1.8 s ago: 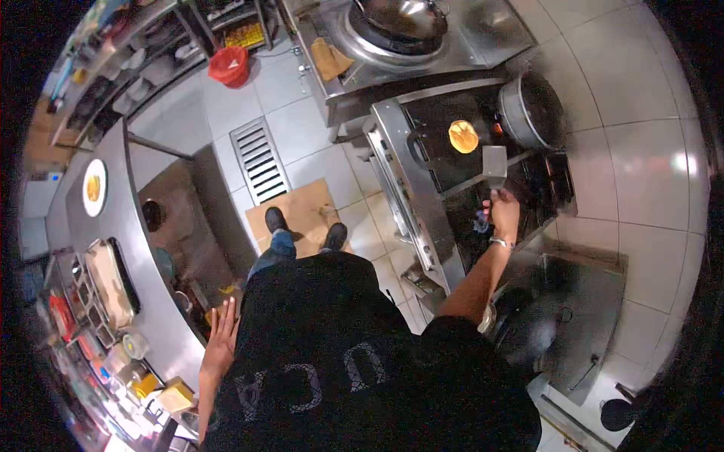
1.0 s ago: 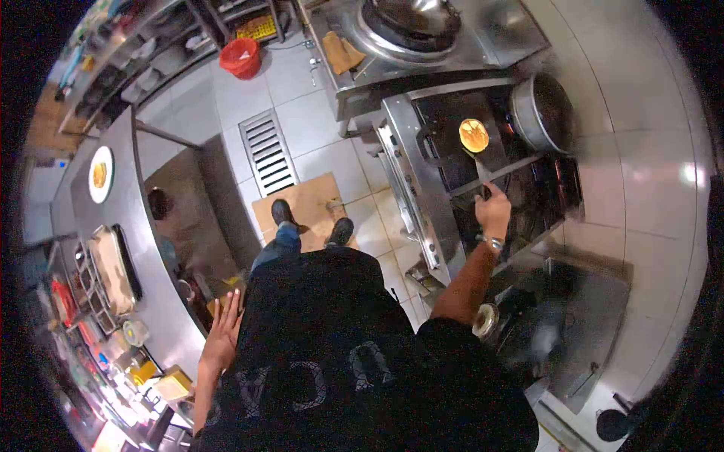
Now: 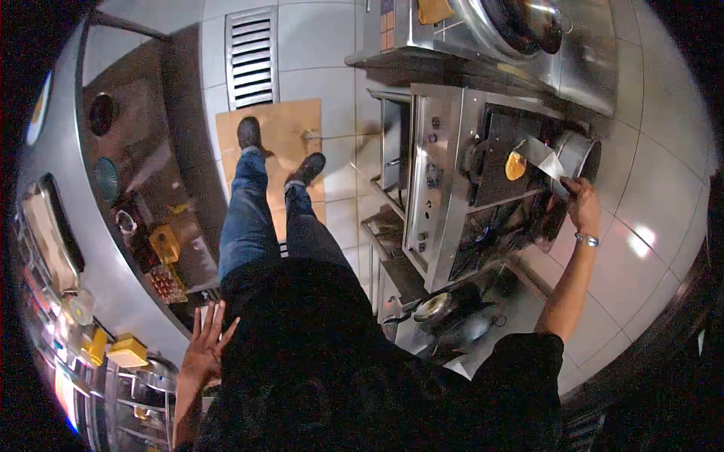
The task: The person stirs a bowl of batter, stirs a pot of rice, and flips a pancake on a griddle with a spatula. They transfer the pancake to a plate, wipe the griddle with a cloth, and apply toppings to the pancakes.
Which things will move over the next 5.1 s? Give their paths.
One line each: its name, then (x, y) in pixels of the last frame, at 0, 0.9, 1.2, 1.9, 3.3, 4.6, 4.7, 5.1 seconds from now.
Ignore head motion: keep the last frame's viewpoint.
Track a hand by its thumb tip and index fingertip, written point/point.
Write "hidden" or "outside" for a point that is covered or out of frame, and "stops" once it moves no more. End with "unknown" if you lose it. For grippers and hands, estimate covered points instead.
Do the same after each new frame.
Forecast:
metal spatula: (551, 166) (495, 204) (508, 185) (385, 93) hidden (185, 96) (236, 122) (329, 200)
golden pancake: (516, 166) (509, 167) (514, 159) (339, 23) hidden hidden hidden hidden
left hand: (222, 343)/(237, 315) (236, 334)/(252, 311) (249, 353)/(257, 325) (192, 323)/(187, 305) unknown
right hand: (567, 190)/(563, 178) (495, 232)/(496, 225) (504, 202)/(506, 196) (404, 124)/(412, 94) unknown

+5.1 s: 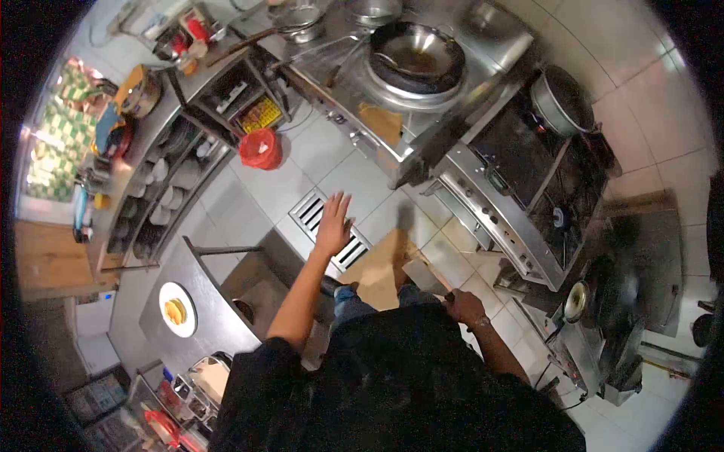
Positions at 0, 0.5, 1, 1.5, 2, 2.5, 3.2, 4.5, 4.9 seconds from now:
metal spatula: (427, 279) (492, 318) (461, 355) hidden hidden hidden (476, 328) (482, 304) (484, 305)
black square griddle: (516, 150) (516, 150) (516, 150) (517, 155) (511, 155) (494, 171) (487, 196) (452, 217) (456, 209)
mustard yellow cloth: (381, 122) (384, 120) (432, 158) (510, 186) (502, 190) (481, 204) (471, 221) (447, 231) (451, 221)
left hand: (351, 216)/(349, 193) (378, 133)/(383, 121) (422, 137)/(428, 145) (505, 165)/(512, 173) (497, 176)/(497, 176) (479, 197)/(472, 193) (467, 218)/(465, 210) (448, 231)/(447, 228) (450, 219)/(448, 221)
right hand: (443, 300)/(452, 295) (485, 345)/(491, 346) (449, 364)/(447, 368) (446, 356)/(441, 360) (433, 343)/(432, 344) (472, 361)/(468, 365) (473, 353)/(473, 352) (476, 324)/(481, 326) (478, 327)/(483, 328)

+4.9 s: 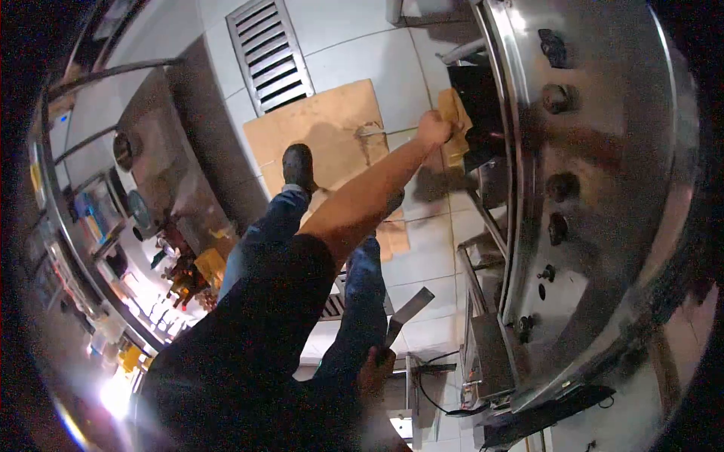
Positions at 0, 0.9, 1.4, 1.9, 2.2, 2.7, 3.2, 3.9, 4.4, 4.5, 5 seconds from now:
metal spatula: (408, 311) (423, 288) hidden hidden hidden hidden hidden hidden hidden hidden hidden
black square griddle: (478, 113) (490, 100) (490, 100) (490, 100) (490, 100) hidden hidden hidden hidden hidden hidden
mustard yellow cloth: (454, 124) (429, 125) (269, 269) (284, 273) (219, 314) (105, 324) (101, 311) (108, 317) stops
left hand: (456, 119)/(450, 120) (410, 128)/(409, 129) (253, 284)/(263, 260) (257, 290)/(260, 270) (187, 333)/(181, 318) (105, 347)/(99, 342) (88, 314)/(91, 319) (36, 192)/(46, 198) (65, 185)/(68, 181) (61, 187)/(64, 181) (49, 180)/(51, 175)
right hand: (370, 344)/(380, 345) (392, 316)/(398, 317) (481, 138)/(489, 136) (398, 222)/(403, 208) (359, 316)/(357, 296) (306, 296)/(288, 265) (142, 142)/(153, 128) unknown

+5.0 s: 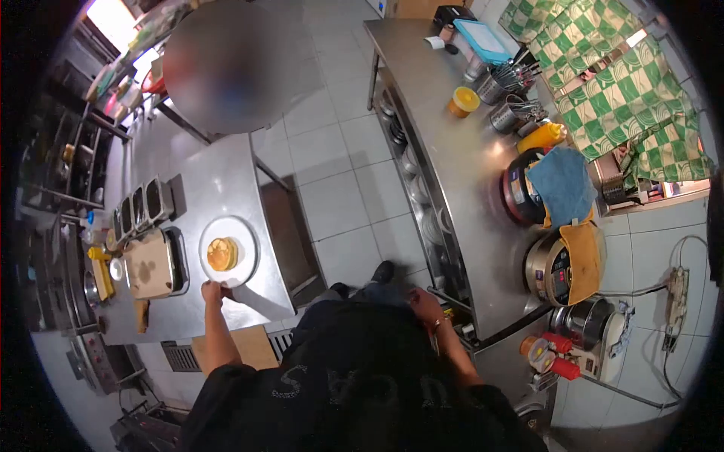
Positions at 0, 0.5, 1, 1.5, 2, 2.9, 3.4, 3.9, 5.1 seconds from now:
golden pancake: (222, 254) (236, 251) (237, 159) (357, 54) (409, 52) (404, 44) stops
round white plate: (227, 252) (240, 250) (242, 162) (359, 62) (409, 60) (403, 55) stops
small pink shaker bottle: (447, 33) (447, 33) (447, 33) (447, 33) (447, 33) (447, 35) (421, 30) (419, 20) outside
clear shaker cap: hidden hidden hidden (451, 32) (451, 32) (450, 32) (419, 13) (389, 24) outside
left hand: (218, 279)/(222, 278) (247, 283)/(247, 278) (241, 193)/(231, 184) (337, 68)/(335, 61) (388, 55)/(386, 55) (445, 27)/(453, 20) (422, 8)/(421, 7) (392, 14)/(394, 17) outside
right hand: (414, 295)/(412, 288) (420, 236)/(414, 228) (358, 148)/(355, 144) (384, 72)/(383, 72) (424, 74)/(426, 74) (439, 26)/(453, 28) (421, 24)/(431, 21) (418, 15)/(425, 8) outside

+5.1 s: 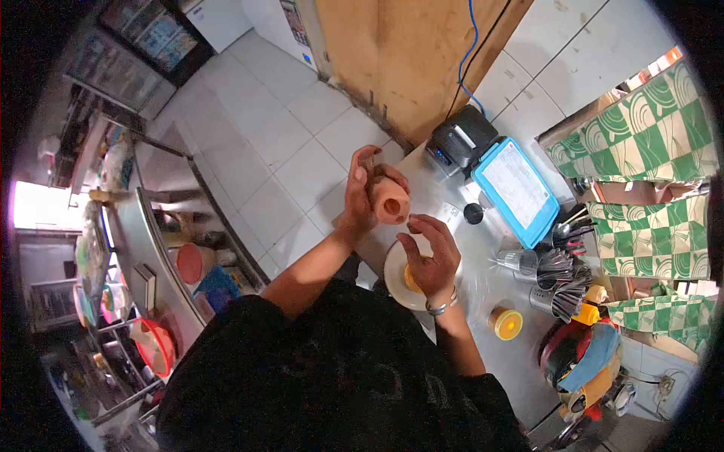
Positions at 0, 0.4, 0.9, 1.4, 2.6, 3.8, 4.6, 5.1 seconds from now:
golden pancake: (412, 278) (412, 278) (412, 278) (412, 278) (412, 278) (420, 274) (391, 266) (391, 265)
round white plate: (409, 275) (409, 275) (409, 275) (409, 275) (409, 275) (421, 271) (393, 266) (393, 266)
small pink shaker bottle: (389, 202) (388, 208) (372, 230) (366, 230) (402, 236) (483, 241) stops
clear shaker cap: (365, 165) (370, 178) (355, 200) hidden (393, 226) (485, 238) stops
left hand: (360, 161)/(380, 147) (365, 177)/(382, 164) (352, 200)/(350, 191) (367, 213)/(355, 197) (400, 242)/(401, 210) (389, 277)/(374, 263) (361, 266)/(357, 257) (381, 271)/(379, 269)
right hand: (405, 232)/(417, 217) (390, 241)/(392, 229) (368, 239)/(377, 233) (354, 225)/(351, 221) (405, 249)/(421, 227) (470, 240)/(486, 237) (422, 257)/(425, 256) (405, 255)/(410, 259)

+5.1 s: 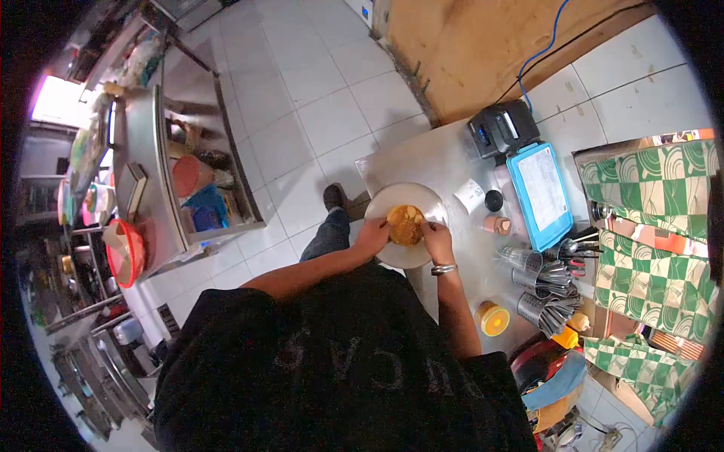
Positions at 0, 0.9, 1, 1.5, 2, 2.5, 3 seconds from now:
golden pancake: (405, 224) (404, 219) (394, 210) (216, 143) (130, 128) (125, 130) (137, 125)
round white plate: (406, 225) (402, 219) (392, 211) (225, 150) (140, 130) (134, 131) (144, 128)
left hand: (393, 226)/(390, 225) (368, 239)/(376, 223) (355, 228)/(361, 209) (191, 176)/(199, 167) (175, 207)/(183, 202) (154, 179)/(161, 182) (124, 190)/(128, 186)
right hand: (423, 217)/(425, 224) (433, 231)/(440, 233) (423, 223)/(429, 224) (266, 141)/(270, 143) (153, 119)/(156, 119) (143, 121)/(144, 122) (155, 117)/(160, 115)

